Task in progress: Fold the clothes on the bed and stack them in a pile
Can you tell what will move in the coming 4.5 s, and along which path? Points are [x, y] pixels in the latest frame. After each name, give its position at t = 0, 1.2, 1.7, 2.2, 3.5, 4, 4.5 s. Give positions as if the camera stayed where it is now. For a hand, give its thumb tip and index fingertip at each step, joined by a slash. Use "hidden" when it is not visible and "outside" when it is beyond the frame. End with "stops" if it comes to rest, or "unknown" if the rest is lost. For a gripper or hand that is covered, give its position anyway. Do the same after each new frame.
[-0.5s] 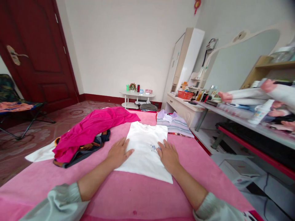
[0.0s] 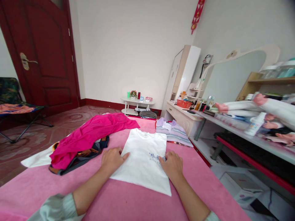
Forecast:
white printed T-shirt: [144, 160] [143, 146] hidden hidden [167, 129] [170, 130] [167, 127]
left hand: [128, 153]/[121, 156] [152, 173]/[156, 177] [130, 142]/[131, 138] [131, 143]/[132, 141] [132, 145]/[134, 145] stops
right hand: [161, 156]/[166, 159] [141, 156]/[145, 151] unknown

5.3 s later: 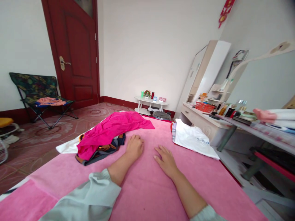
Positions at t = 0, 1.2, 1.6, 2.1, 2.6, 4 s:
magenta T-shirt: [108, 129] [153, 137] [149, 144] [155, 145] [153, 137] [179, 152]
left hand: [142, 143]/[145, 142] [158, 153]/[159, 148] [137, 143]/[140, 146] [141, 158]/[142, 157] [142, 130]/[140, 131] [145, 145]/[151, 143]
right hand: [156, 156]/[155, 148] [190, 138]/[189, 137] [177, 150]/[181, 142] [200, 143]/[202, 136] [183, 143]/[183, 138] [194, 136]/[194, 135]

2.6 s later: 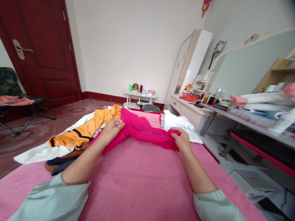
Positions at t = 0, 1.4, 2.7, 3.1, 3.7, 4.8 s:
magenta T-shirt: [141, 131] [167, 142] [147, 146] [142, 158] [148, 166] [137, 122]
left hand: [127, 125]/[125, 126] [132, 140]/[138, 137] [119, 114]/[118, 115] [127, 134]/[122, 134] unknown
right hand: [170, 134]/[170, 128] [180, 125]/[180, 124] [181, 124]/[181, 121] [158, 148]/[160, 141] [181, 139]/[179, 137] [148, 142]/[141, 128]

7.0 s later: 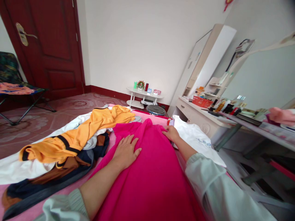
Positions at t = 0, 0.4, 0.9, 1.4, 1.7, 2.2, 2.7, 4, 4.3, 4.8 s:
magenta T-shirt: [147, 172] [149, 174] [144, 171] [142, 166] [144, 167] [144, 168] [146, 170] [147, 174] [149, 180] [149, 180]
left hand: [140, 148]/[138, 139] [141, 146]/[140, 141] [132, 131]/[132, 119] [131, 118]/[129, 117] [136, 127]/[133, 116] [135, 158]/[136, 143] [135, 159]/[135, 144] [136, 159]/[135, 144] [136, 159]/[135, 144] [106, 200]/[117, 176]
right hand: [165, 131]/[166, 131] [183, 132]/[185, 131] [175, 140]/[180, 131] [184, 133]/[184, 127] [182, 136]/[190, 127] [178, 137]/[180, 131] [180, 135]/[179, 132] [172, 141]/[173, 135] [171, 148]/[175, 139] outside/[196, 196]

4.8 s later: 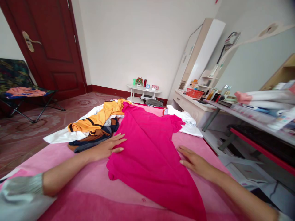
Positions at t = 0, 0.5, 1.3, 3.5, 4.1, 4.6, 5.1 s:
magenta T-shirt: [148, 150] [148, 149] [148, 145] hidden [154, 147] [154, 145] [154, 142]
left hand: [123, 148]/[127, 140] [109, 181]/[115, 155] [103, 159]/[112, 154] [148, 142]/[150, 131] [150, 137]/[149, 130] [148, 131]/[146, 124] [150, 132]/[148, 128]
right hand: [180, 160]/[176, 149] [201, 219]/[187, 186] [199, 183]/[195, 179] unknown

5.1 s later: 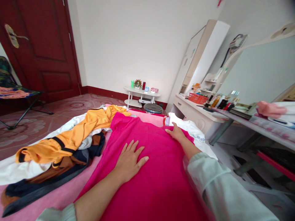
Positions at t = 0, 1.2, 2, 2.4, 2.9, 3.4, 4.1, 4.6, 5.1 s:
magenta T-shirt: [152, 166] [135, 165] [136, 164] [138, 170] [138, 170] [145, 165] [146, 163] [142, 176] [142, 176]
left hand: [148, 157]/[145, 147] [123, 122]/[119, 110] [131, 121]/[131, 121] [139, 131]/[136, 125] [136, 151]/[134, 140] [135, 146]/[133, 136] [135, 146]/[133, 136] [135, 146]/[133, 136] [131, 158]/[129, 143]
right hand: [169, 129]/[171, 126] [152, 145]/[155, 137] unknown

